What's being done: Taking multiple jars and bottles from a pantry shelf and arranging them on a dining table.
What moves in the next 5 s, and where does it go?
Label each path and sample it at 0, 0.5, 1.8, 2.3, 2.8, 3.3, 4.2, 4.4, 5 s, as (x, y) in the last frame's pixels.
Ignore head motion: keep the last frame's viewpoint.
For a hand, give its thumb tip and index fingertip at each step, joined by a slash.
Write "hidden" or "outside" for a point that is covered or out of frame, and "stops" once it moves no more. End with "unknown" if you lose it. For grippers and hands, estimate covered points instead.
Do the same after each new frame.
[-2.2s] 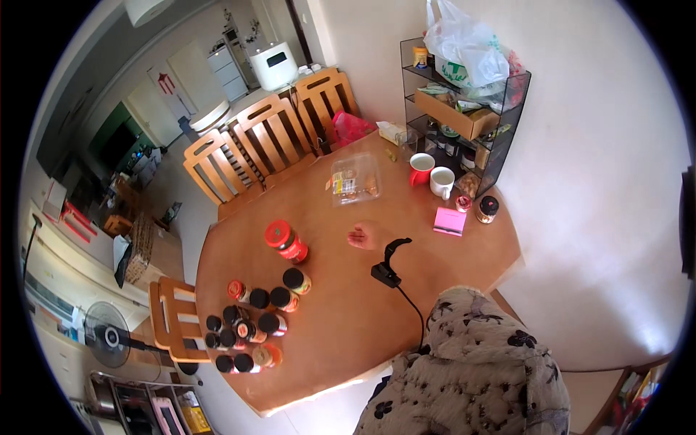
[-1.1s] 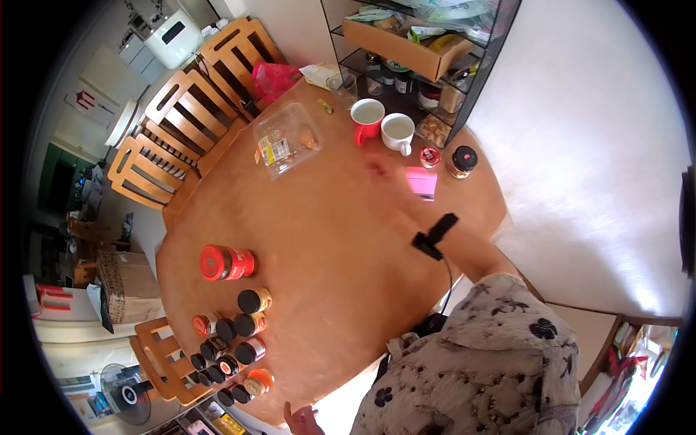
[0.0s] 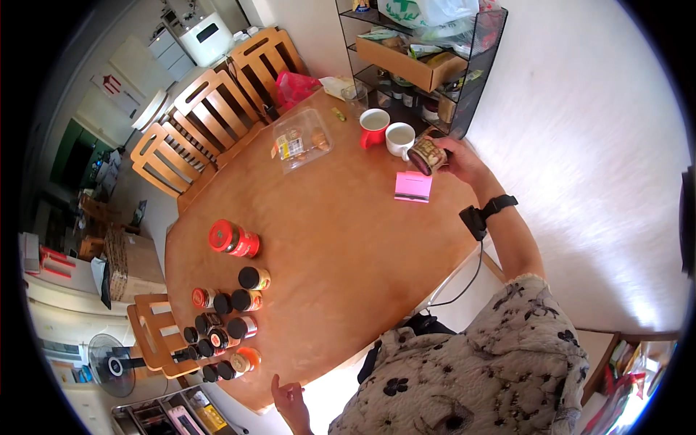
small jar with black lid: (427, 154) (360, 178) (359, 166) stops
left hand: (296, 384)/(275, 373) (299, 398)/(280, 391) (330, 415)/(316, 408) (343, 434)/(329, 432) outside outside unknown
right hand: (437, 136)/(426, 137) (355, 179)/(367, 161) (377, 320)/(362, 300) (362, 329)/(357, 320) (417, 362)/(410, 359) (432, 366)/(421, 366) outside outside unknown

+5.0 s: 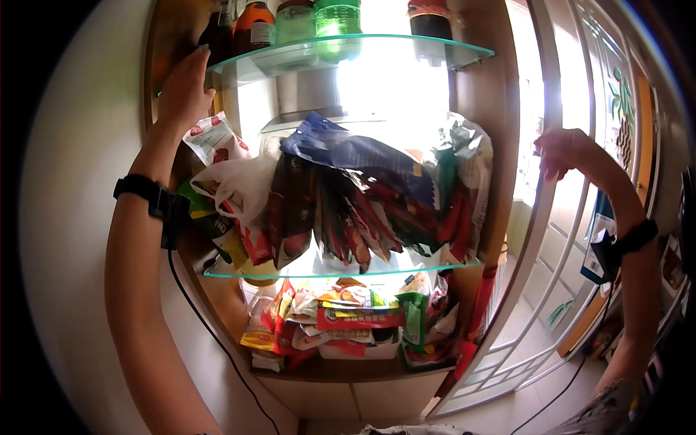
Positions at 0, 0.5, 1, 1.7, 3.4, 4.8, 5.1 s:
large green plastic soda bottle: (338, 18) (338, 18) (338, 18) (339, 2) hidden hidden hidden
left hand: (206, 82)/(205, 42) (202, 85)/(200, 63) (201, 90)/(196, 65) (202, 91)/(196, 65) (476, 246)/(491, 216) (572, 354)/(597, 326) (452, 245)/(479, 199)
right hand: (550, 142)/(539, 142) (363, 10)/(386, 20) (317, 33)/(341, 25) (322, 25)/(349, 20) unknown

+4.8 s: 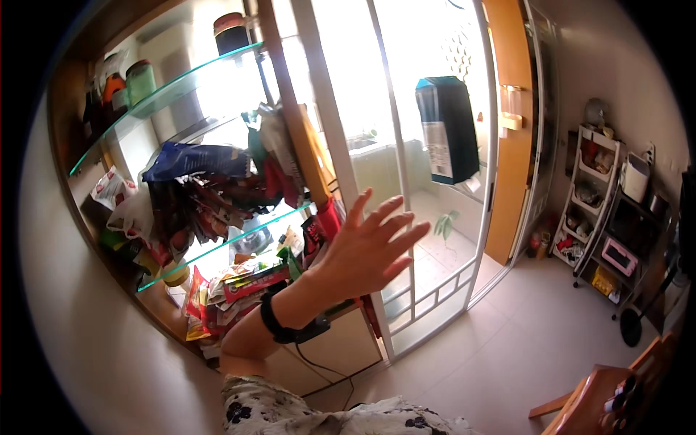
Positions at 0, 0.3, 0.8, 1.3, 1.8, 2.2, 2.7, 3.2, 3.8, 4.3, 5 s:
large red-lidded jar of dark liquid: (232, 36) (232, 36) (232, 36) (232, 36) (227, 34) (232, 28) (228, 33) (235, 12) (180, 58) (373, 282) (575, 427)
left hand: (411, 260)/(424, 225) (241, 196)/(235, 160) (111, 134)/(99, 113) (110, 141)/(101, 125) (110, 143)/(99, 129) (108, 145)/(98, 129) (108, 150)/(100, 129) (107, 153)/(101, 128) (163, 125)/(185, 104) (339, 330)/(372, 284) outside/(572, 418)
right hand: outside (572, 352)/(588, 348) (286, 35)/(318, 30) (206, 8)/outside (215, 16)/(236, 6) (216, 23)/(234, 17) (215, 20)/(221, 21) outside (163, 22)/(174, 21) (345, 294)/(378, 241) unknown

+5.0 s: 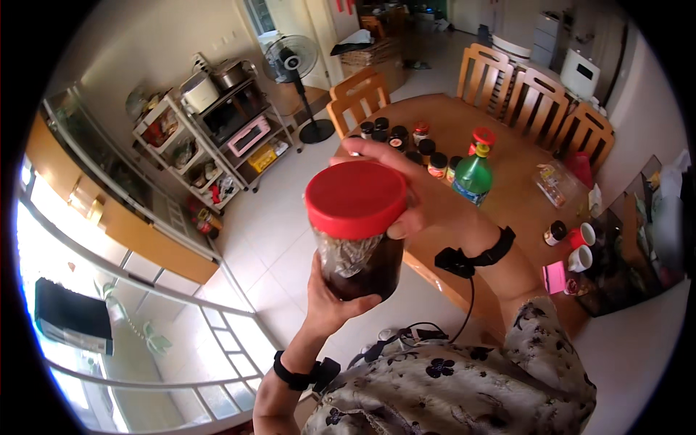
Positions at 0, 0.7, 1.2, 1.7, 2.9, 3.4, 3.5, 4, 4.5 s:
large red-lidded jar of dark liquid: (358, 234) (402, 182) (455, 133) (486, 121) (537, 138) (494, 132) (494, 133) (535, 157) (533, 181)
left hand: (376, 296)/(344, 242) (379, 237)/(404, 187) (427, 180)/(454, 146) (486, 179)/(469, 121) (510, 230)/(478, 129) (496, 214)/(434, 131) (492, 212)/(429, 133) (498, 229)/(476, 151) (356, 231)/(331, 192)
right hand: (388, 236)/(346, 146) (431, 147)/(427, 96) (502, 100)/(465, 56) (522, 100)/(511, 49) (602, 102)/(547, 55) (567, 121)/(553, 65) (561, 141)/(550, 70) (570, 148)/(567, 115) (532, 171)/(562, 165)

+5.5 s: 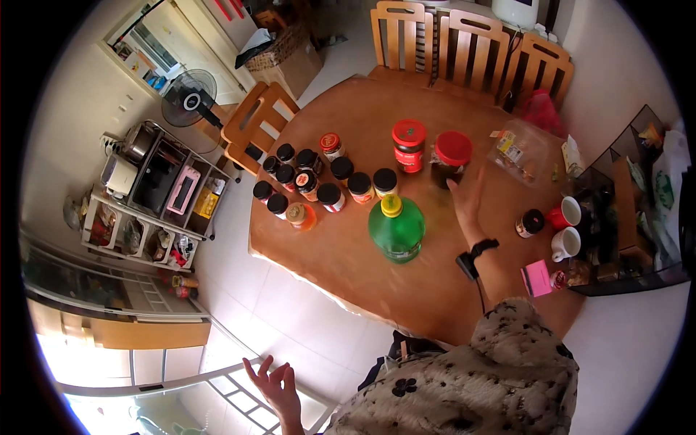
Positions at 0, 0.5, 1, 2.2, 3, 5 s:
left hand: (288, 368)/(244, 358) (298, 430)/(290, 424) outside unknown
right hand: (450, 178)/(479, 163) (363, 329)/(362, 328) outside unknown

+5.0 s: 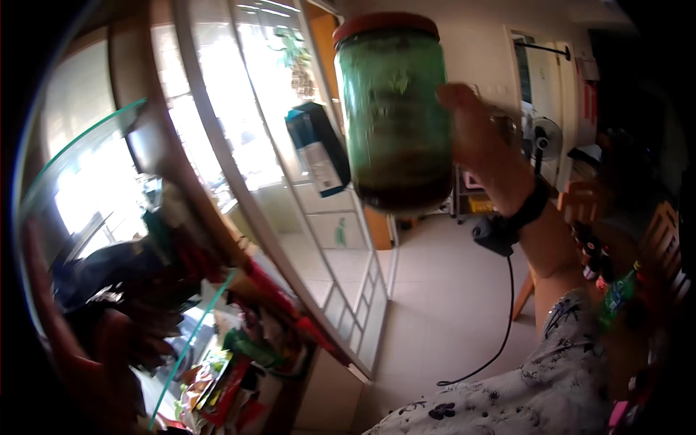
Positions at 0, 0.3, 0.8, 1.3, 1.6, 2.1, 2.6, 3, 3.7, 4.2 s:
green jar with brown-red lid: (394, 112) (503, 173) (529, 186) (527, 212) (544, 227) (615, 295) (642, 326) (642, 331) (640, 331) hidden
left hand: (180, 298)/(80, 200) (442, 275)/(409, 164) (523, 208)/(495, 138) (531, 190)/(502, 167) (550, 219)/(525, 183) (579, 306)/(592, 254) (530, 281)/(527, 247) (521, 292)/(514, 263) (474, 323)/(475, 301) (409, 347)/(395, 335)
right hand: (440, 89)/(390, 78) (531, 188)/(506, 132) (537, 214)/(537, 156) (525, 218)/(530, 182) (544, 234)/(547, 201) (605, 317)/(622, 292) (640, 329)/(649, 329) (635, 333)/(649, 341) (518, 358)/(520, 350) (448, 359)/(443, 351)

